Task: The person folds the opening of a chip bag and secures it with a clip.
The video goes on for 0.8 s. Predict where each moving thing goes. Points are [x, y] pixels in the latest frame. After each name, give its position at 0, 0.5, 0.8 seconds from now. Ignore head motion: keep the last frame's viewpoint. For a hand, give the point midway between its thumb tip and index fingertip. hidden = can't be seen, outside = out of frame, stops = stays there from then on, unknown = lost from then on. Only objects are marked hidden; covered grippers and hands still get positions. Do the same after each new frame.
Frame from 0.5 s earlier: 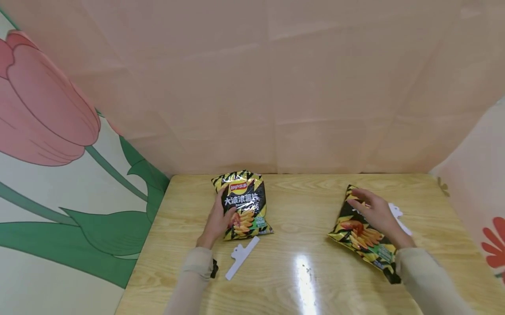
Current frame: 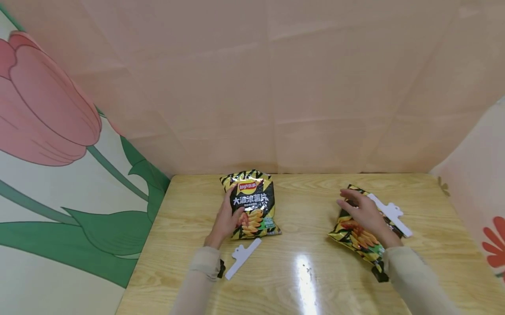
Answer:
black and yellow chip bag: [250, 205] [261, 206] [267, 207]
left hand: [248, 196] [259, 197] [264, 198]

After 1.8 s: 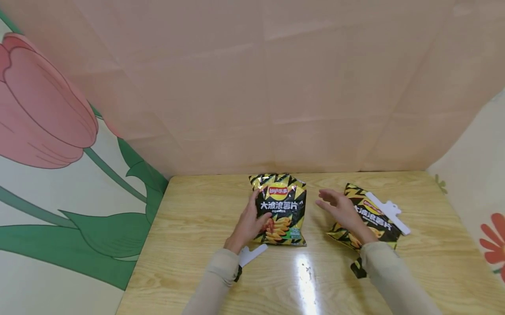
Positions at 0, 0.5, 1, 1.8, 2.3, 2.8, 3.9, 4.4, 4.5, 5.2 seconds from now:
black and yellow chip bag: [279, 210] [285, 212] [290, 216] [291, 219] stops
left hand: [274, 200] [278, 201] [283, 205] [276, 199] [275, 194] [276, 189] [287, 182] [294, 185] [295, 186] [299, 187]
right hand: [326, 195] [326, 196] [324, 193] [320, 195] [322, 196] [321, 198] [319, 197] stops

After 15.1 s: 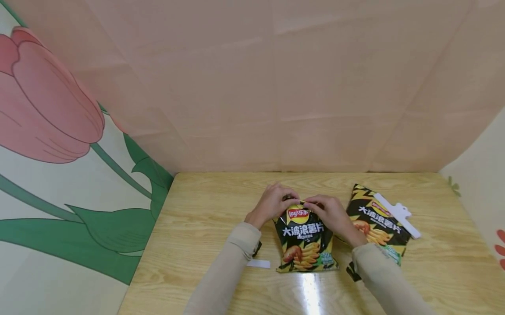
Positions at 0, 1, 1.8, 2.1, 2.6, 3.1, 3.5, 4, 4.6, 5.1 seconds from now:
left hand: [310, 202] [284, 199] [275, 201] [271, 203] [267, 209] [265, 220] [263, 227] [261, 239] [262, 250] [261, 255]

